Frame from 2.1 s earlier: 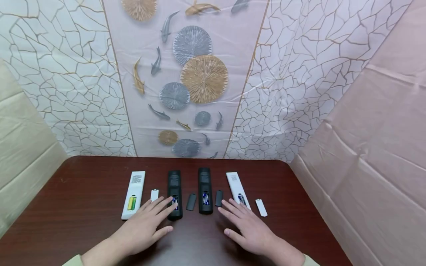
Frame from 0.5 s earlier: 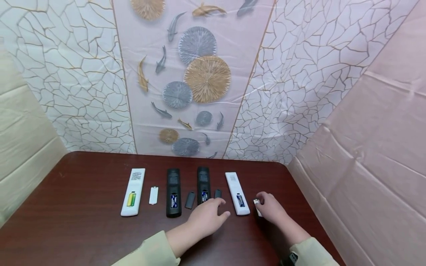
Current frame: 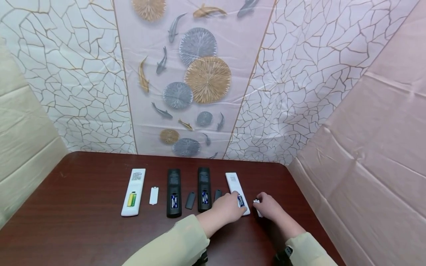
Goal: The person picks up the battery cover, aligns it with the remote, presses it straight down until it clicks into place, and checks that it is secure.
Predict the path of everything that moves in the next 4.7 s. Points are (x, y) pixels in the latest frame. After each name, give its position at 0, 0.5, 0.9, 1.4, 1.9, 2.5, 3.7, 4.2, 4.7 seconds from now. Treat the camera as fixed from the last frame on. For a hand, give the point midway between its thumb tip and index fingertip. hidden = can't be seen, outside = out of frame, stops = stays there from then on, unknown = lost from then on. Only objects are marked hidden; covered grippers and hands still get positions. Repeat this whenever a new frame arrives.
slim white remote control: (238, 193) (237, 192) (238, 192) (238, 193) (240, 192) (242, 193) (240, 187) (229, 186) (222, 187)
white battery cover: (258, 208) (258, 207) (258, 208) (258, 208) (259, 209) (261, 209) (257, 205) (250, 204) (246, 204)
left hand: (245, 200) (246, 192) (245, 188) (245, 187) (245, 188) (238, 184) (239, 179) (227, 175) (220, 177)
right hand: (260, 200) (260, 200) (260, 200) (260, 200) (260, 200) (263, 200) (260, 197) (254, 195) (249, 195)

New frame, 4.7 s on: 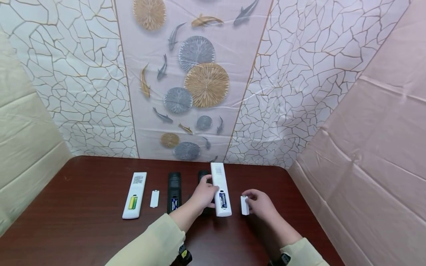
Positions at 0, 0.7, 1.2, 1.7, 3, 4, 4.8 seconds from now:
slim white remote control: (221, 189) (215, 190) (215, 190) stops
white battery cover: (244, 205) (231, 201) (223, 200) (217, 201) (215, 204) stops
right hand: (248, 197) (235, 191) (228, 190) (222, 191) (220, 194) (223, 186) (222, 185)

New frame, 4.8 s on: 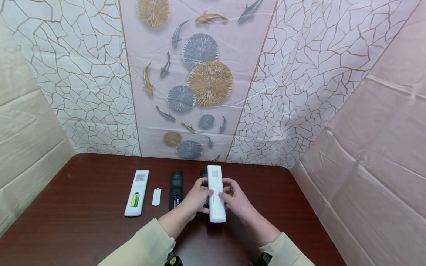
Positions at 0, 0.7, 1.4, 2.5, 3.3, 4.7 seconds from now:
slim white remote control: (216, 193) (217, 193) (220, 193) (234, 201) (237, 195) (234, 196)
left hand: (214, 183) (216, 184) (220, 186) (234, 195) (238, 191) (237, 192)
right hand: (225, 184) (225, 185) (228, 185) (244, 192) stops

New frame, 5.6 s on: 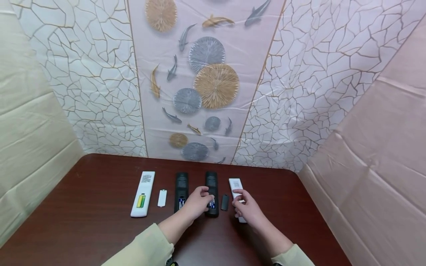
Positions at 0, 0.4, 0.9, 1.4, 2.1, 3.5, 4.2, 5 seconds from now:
left hand: (215, 191) (214, 189) (214, 183) (215, 180) (218, 185) (217, 179) (216, 178) (214, 176)
right hand: (237, 194) (233, 196) (228, 199) (225, 199) (226, 196) (225, 198) (226, 196) (229, 195)

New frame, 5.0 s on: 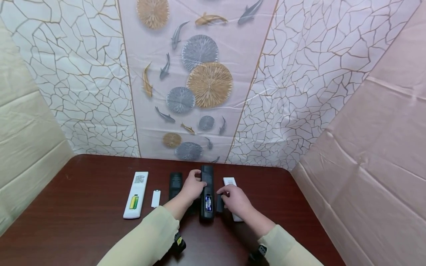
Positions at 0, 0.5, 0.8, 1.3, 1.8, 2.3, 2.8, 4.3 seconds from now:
black battery cover: (220, 203) (221, 205) (221, 205) (216, 204) (209, 205) stops
right hand: (224, 194) (224, 196) (225, 197) (220, 194) (213, 194) (211, 196) (211, 196) (218, 186)

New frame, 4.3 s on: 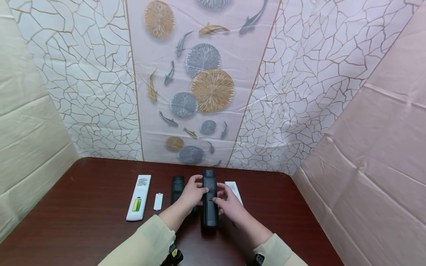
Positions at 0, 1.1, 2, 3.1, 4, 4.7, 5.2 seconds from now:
left hand: (209, 181) (209, 181) (212, 181) (215, 186) (217, 191) (207, 186) (198, 186)
right hand: (219, 189) (217, 189) (222, 193) (230, 197) (229, 198) (224, 198) (217, 196)

